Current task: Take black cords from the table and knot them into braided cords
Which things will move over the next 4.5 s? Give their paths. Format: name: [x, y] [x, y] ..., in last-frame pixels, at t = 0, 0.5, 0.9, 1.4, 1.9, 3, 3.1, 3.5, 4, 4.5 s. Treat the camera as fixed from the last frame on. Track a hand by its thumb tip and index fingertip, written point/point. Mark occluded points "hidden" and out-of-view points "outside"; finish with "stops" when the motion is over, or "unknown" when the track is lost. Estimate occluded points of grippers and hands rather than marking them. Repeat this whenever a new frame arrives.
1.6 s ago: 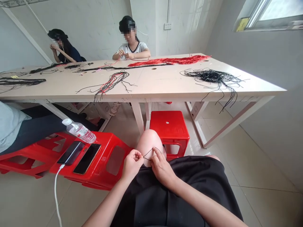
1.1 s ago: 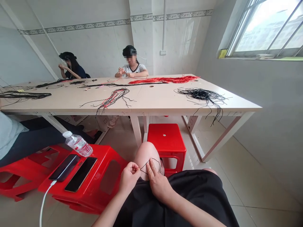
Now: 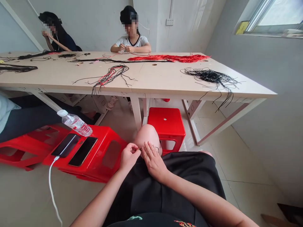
black cord: [143, 149] [143, 148] [142, 142] [141, 139] [142, 136] [144, 132] stops
left hand: [139, 150]/[138, 150] [140, 149]/[139, 148] [139, 143]/[137, 141] [140, 139]/[137, 137] [140, 136]/[137, 134] [141, 132]/[136, 130] stops
right hand: [148, 158]/[141, 148] [140, 160]/[144, 142] [138, 151]/[143, 136] [142, 135]/[142, 126] [144, 129]/[144, 121] [145, 119]/[145, 124] [145, 119]/[145, 126] stops

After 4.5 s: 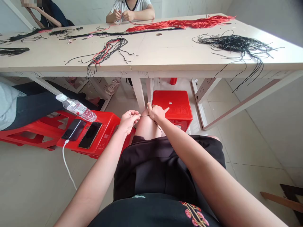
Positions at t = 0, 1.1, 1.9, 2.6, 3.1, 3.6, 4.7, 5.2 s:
left hand: [140, 117]/[138, 114] [139, 120]/[137, 115] [137, 118]/[137, 113] [138, 119]/[138, 117] [135, 117]/[136, 112] [129, 116]/[130, 112] [137, 118]/[135, 115] [144, 118]/[143, 116]

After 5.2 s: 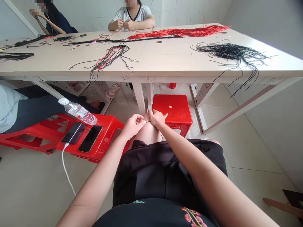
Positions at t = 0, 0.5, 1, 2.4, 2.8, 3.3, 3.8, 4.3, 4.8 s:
black cord: [149, 122] [154, 126] [153, 124] [147, 135] stops
left hand: [145, 122]/[144, 120] [150, 122]/[152, 119] [148, 123]/[148, 120] [142, 137]/[141, 133] stops
right hand: [149, 109]/[150, 117] [150, 108]/[150, 118] [155, 109]/[150, 115] [151, 139]/[150, 138] [150, 144]/[149, 140] [150, 144]/[146, 137] stops

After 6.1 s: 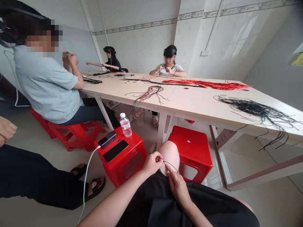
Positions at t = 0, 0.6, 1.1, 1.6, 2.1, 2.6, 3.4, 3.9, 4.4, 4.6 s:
black cord: [169, 163] [170, 166] [170, 171] [172, 166] [166, 161] [166, 162] [168, 161] [168, 162] [170, 163] [170, 164]
right hand: [169, 175]/[165, 166] [173, 180]/[170, 179] [179, 194]/[176, 196] [205, 179]/[201, 172] [173, 162]/[171, 165] [171, 164]/[170, 167] [175, 163]/[174, 163] [171, 172]/[172, 165] [172, 173]/[172, 168] [175, 174]/[173, 176]

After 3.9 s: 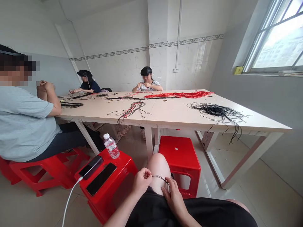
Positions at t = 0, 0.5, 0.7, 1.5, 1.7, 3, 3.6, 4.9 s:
left hand: [151, 177]/[151, 176] [152, 176]/[153, 176] [154, 176]/[155, 176] [156, 176]/[154, 175] [156, 175]/[154, 174] [156, 178]/[153, 175] [155, 174]/[152, 172] [157, 174]/[154, 171]
right hand: [164, 187]/[164, 179] [166, 188]/[165, 183] [168, 189]/[167, 192] [170, 186]/[170, 183] [163, 180]/[163, 176] [170, 161]/[169, 161] [163, 184]/[162, 183] [161, 179]/[162, 182]

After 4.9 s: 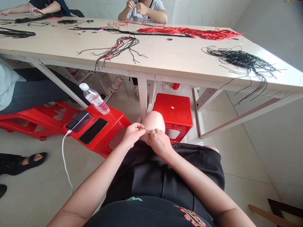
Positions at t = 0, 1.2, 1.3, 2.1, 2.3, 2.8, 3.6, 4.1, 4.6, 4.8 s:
black cord: [148, 131] [149, 126] [149, 124] [153, 121] [154, 120] [155, 120] [153, 121] [152, 121] stops
left hand: [146, 131]/[143, 128] [147, 126]/[144, 123] [147, 125]/[144, 122] [149, 120]/[146, 117] [149, 119]/[146, 117] [150, 119]/[146, 117] [149, 121]/[147, 118] [147, 120]/[147, 117] [145, 123]/[144, 120] [144, 122]/[143, 118]
right hand: [150, 136]/[151, 137] [152, 119]/[157, 110] [153, 117]/[158, 109] [159, 104]/[165, 98] [160, 102]/[166, 97] [165, 102]/[167, 99] [166, 103]/[165, 102] [165, 104]/[163, 103] stops

